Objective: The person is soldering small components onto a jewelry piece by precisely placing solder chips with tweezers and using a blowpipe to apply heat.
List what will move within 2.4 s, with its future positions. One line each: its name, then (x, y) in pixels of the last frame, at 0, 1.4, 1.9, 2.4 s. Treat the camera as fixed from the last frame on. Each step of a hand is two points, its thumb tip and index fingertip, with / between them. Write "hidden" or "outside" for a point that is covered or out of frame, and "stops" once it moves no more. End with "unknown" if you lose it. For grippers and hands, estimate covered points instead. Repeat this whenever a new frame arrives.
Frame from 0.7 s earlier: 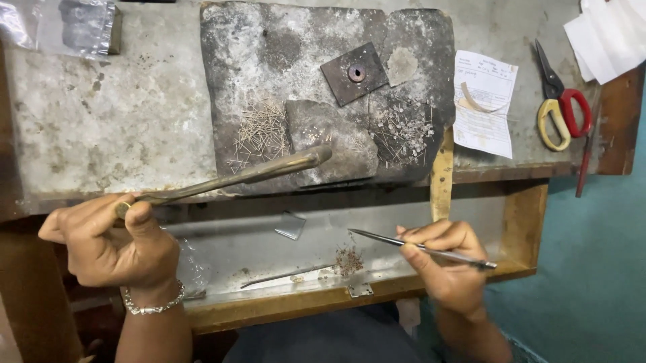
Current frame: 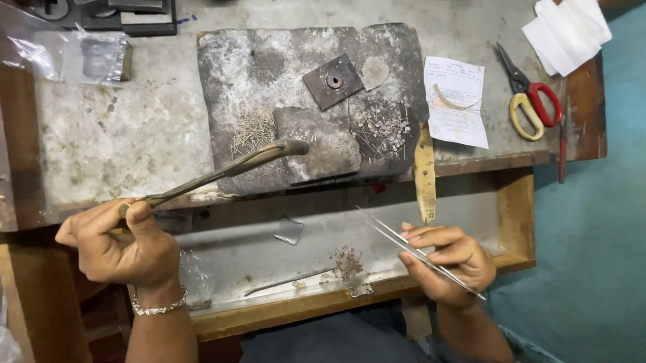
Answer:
brass blowpipe torch: (217, 175) (218, 192) stops
steel tweezers: (421, 255) (463, 182) (472, 177) (466, 173)
right hand: (405, 259)/(431, 259) (452, 176)/(480, 183) (464, 169)/(490, 171) (458, 167)/(483, 168)

